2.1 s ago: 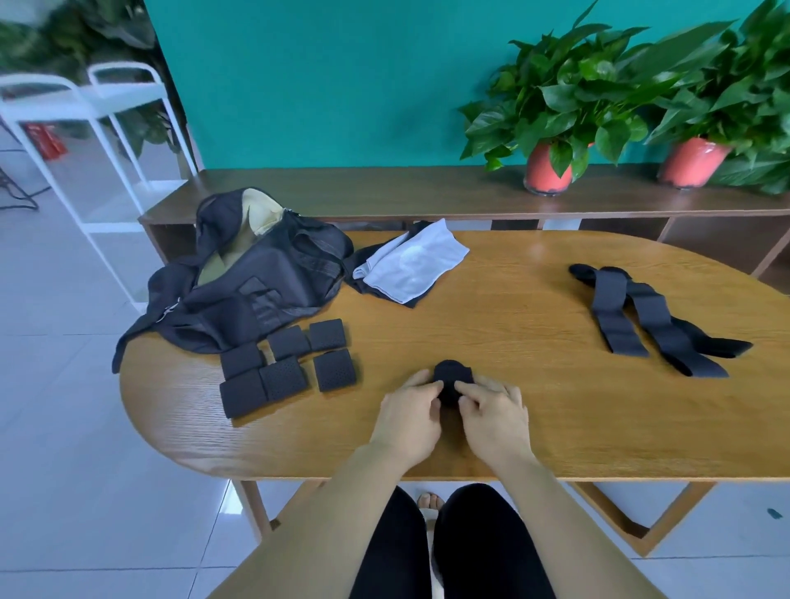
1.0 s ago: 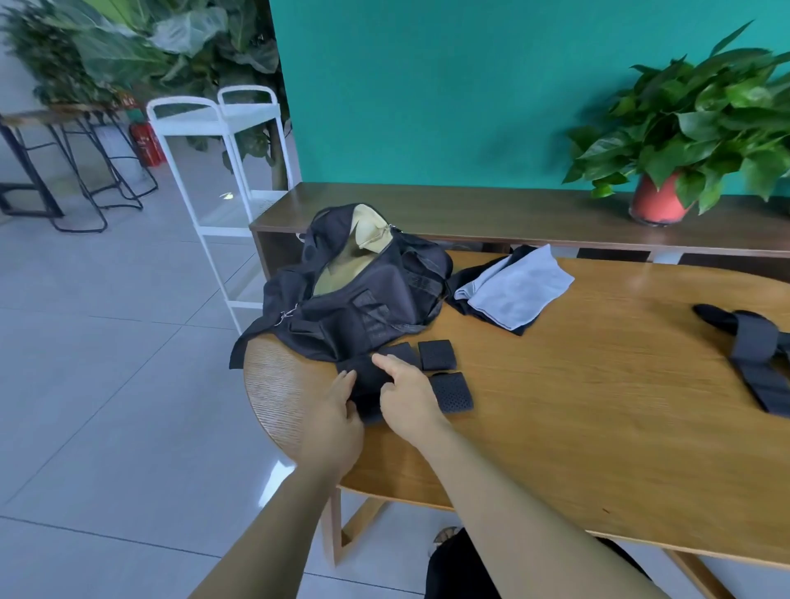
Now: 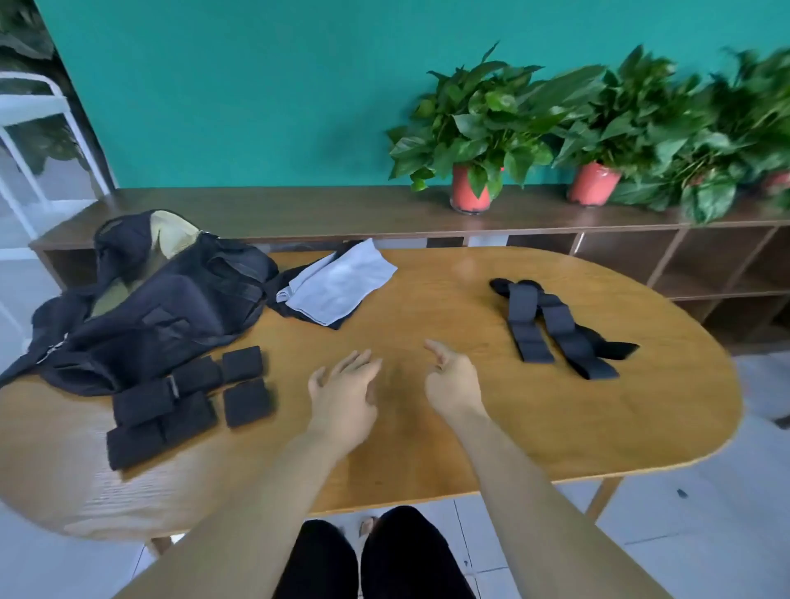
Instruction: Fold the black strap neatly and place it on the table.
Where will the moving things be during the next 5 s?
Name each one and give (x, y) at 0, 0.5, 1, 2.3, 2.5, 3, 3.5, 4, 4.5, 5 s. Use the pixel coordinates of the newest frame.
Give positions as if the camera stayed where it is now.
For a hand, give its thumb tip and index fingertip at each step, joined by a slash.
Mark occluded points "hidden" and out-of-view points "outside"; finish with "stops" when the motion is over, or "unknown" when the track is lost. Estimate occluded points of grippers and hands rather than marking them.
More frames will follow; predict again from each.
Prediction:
black strap: (525, 320) (522, 320) (464, 336) (413, 373) (408, 371) (393, 392) (392, 397) (388, 403) (388, 408) (388, 395)
left hand: (355, 386)/(381, 349) (434, 374)/(457, 351) (398, 388)/(420, 365) (402, 417)/(406, 412) (404, 412)/(411, 401) (376, 444)/(385, 434) (379, 445)/(391, 432) (363, 461)/(387, 429) (386, 503)/(389, 441) (373, 419)/(371, 397)
right hand: (437, 371)/(424, 335) (528, 373)/(524, 351) (461, 406)/(449, 383) (432, 397)/(415, 378) (422, 371)/(404, 350) (404, 361)/(387, 342) (410, 361)/(390, 347) (425, 459)/(395, 414) (403, 486)/(399, 441) (402, 431)/(406, 447)

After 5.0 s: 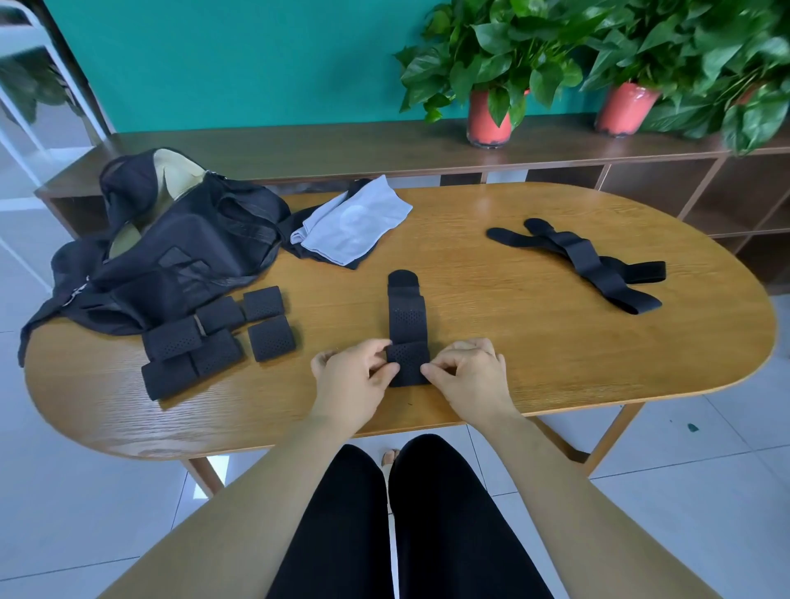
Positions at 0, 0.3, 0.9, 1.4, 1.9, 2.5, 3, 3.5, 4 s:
black strap: (407, 331) (408, 330) (407, 328) (410, 338) (409, 330) (410, 330) (413, 335) (404, 347) (399, 345)
left hand: (394, 353)/(391, 332) (398, 354)/(393, 326) (398, 373)/(409, 360) (405, 383)/(413, 362) (391, 359)/(380, 374) (397, 356)/(385, 373) (404, 379)/(415, 343) (399, 369)/(404, 363) (398, 359)/(384, 332)
right hand: (423, 363)/(427, 378) (422, 362)/(430, 371) (423, 362)/(432, 355) (435, 388)/(424, 374) (428, 357)/(428, 363) (431, 354)/(434, 333) (435, 372)/(428, 348) (440, 364)/(433, 362) (437, 351)/(431, 351)

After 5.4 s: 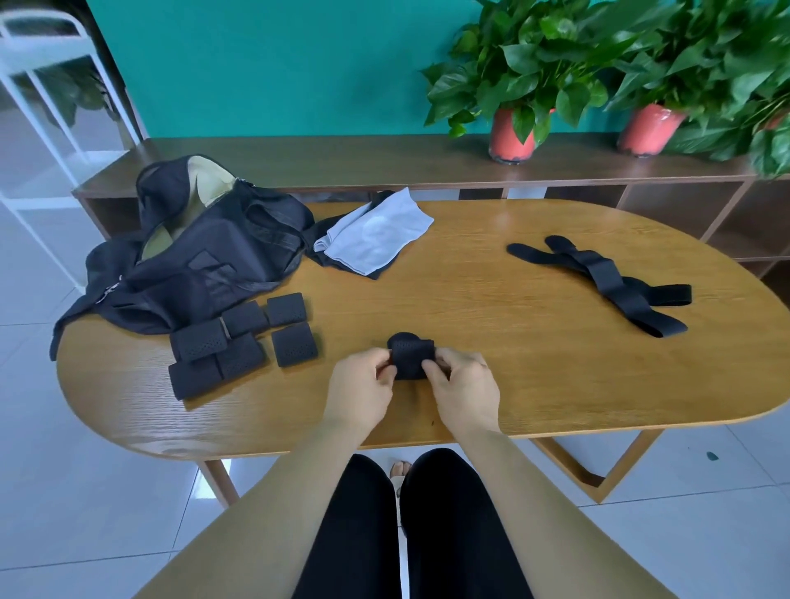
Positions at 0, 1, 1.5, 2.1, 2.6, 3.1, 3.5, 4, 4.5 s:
black strap: (410, 356) (403, 353) (407, 350) (362, 331) (258, 304) (247, 315) stops
left hand: (388, 368)/(388, 379) (390, 347)/(382, 354) (388, 361)/(400, 334) (334, 353)/(346, 321) (221, 325)/(233, 293) (222, 333)/(238, 308) (275, 334)/(295, 310) (434, 325)/(449, 317) (515, 317)/(525, 308)
right hand: (429, 359)/(431, 363) (421, 341)/(426, 348) (425, 350)/(424, 346) (386, 335)/(381, 324) (278, 305)/(274, 293) (280, 308)/(266, 301) (346, 310)/(332, 299) (501, 314)/(491, 299) (596, 310)/(599, 296)

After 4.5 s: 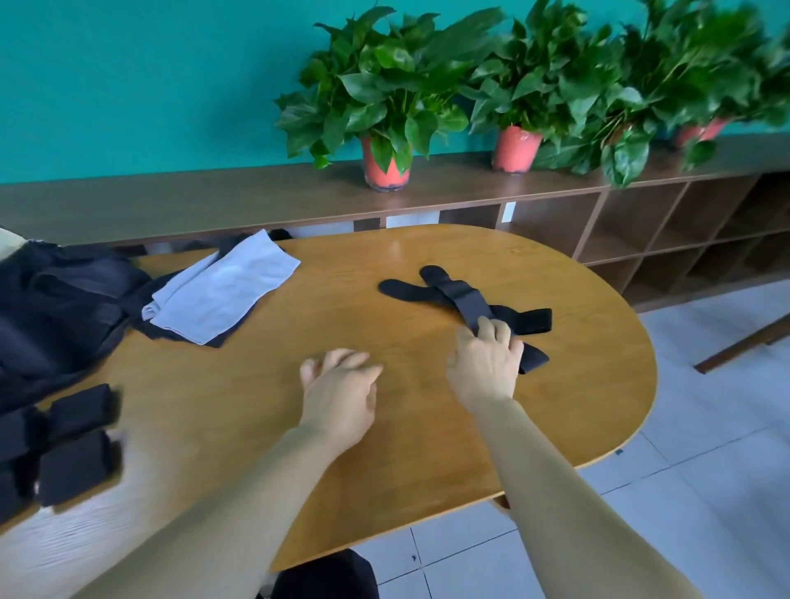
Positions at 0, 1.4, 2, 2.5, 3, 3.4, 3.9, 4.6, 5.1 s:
black strap: (476, 314) (383, 363) (275, 423) (258, 426) (259, 418) (259, 414) (234, 430) (208, 439) (214, 429)
black strap: (506, 317) (450, 334) (435, 353) stops
left hand: (368, 378)/(383, 362) (377, 405)/(392, 377) (270, 472)/(297, 435) (267, 470)/(283, 446) (261, 486)/(276, 456) (248, 489)/(265, 461) (220, 495)/(243, 476) (221, 505)/(238, 466) (217, 466)/(222, 461)
right hand: (459, 353)/(462, 336) (456, 366)/(443, 338) (420, 384)/(422, 362) (300, 433)/(281, 418) (294, 418)/(276, 402) (307, 380)/(278, 358) (292, 388)/(256, 354) (262, 513)/(247, 462) (264, 455)/(271, 446)

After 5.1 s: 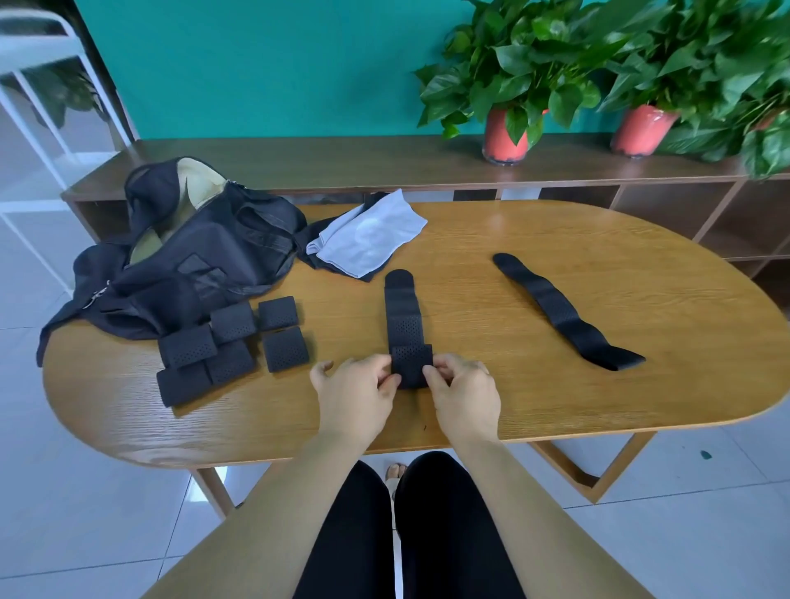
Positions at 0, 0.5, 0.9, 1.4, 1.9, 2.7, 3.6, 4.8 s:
black strap: (405, 331) (405, 331) (404, 332) (406, 349) (405, 341) (400, 334) (397, 332) (396, 366)
left hand: (395, 365)/(394, 363) (394, 369)/(388, 356) (394, 378)/(407, 355) (402, 404)/(407, 382) (383, 377)/(386, 380) (383, 359)/(381, 380) (396, 373)/(400, 354) (379, 383)/(363, 415)
right hand: (429, 363)/(430, 359) (428, 370)/(428, 366) (425, 371)/(430, 356) (428, 410)/(416, 386) (418, 372)/(427, 347) (409, 357)/(426, 352) (420, 375)/(415, 370) (423, 383)/(426, 399)

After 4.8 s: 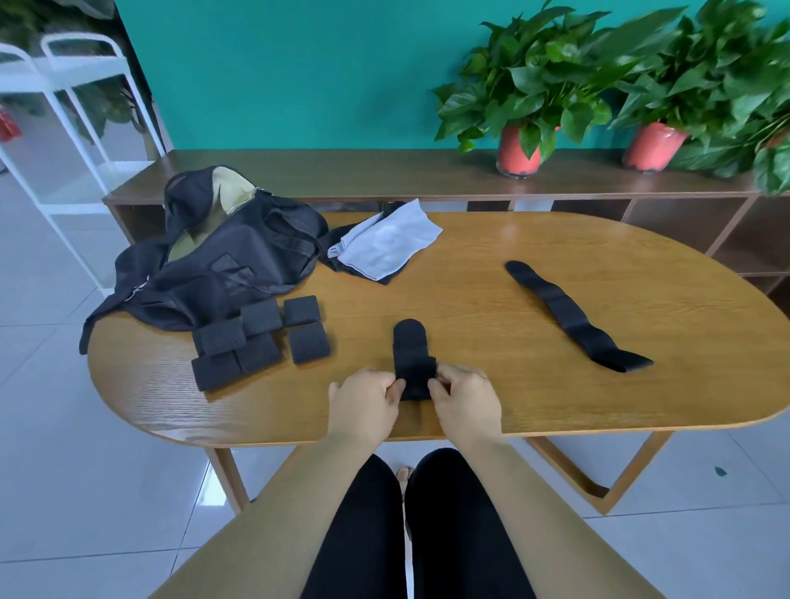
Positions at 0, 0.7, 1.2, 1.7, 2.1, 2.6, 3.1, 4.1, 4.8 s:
black strap: (412, 361) (409, 356) (410, 378) (412, 381) (414, 367) (415, 372) (403, 363) (296, 309) (309, 310)
left hand: (396, 376)/(382, 404) (410, 382)/(406, 354) (410, 409)/(406, 373) (399, 394)/(401, 384) (401, 368)/(379, 389) (404, 366)/(395, 342) (384, 367)/(389, 368) (273, 324)/(290, 297) (443, 333)/(441, 318)
right hand: (437, 378)/(440, 393) (427, 388)/(426, 371) (443, 416)/(423, 374) (433, 402)/(409, 390) (428, 363)/(435, 386) (427, 364)/(434, 365) (419, 363)/(426, 337) (326, 306)/(331, 308) (530, 314)/(530, 305)

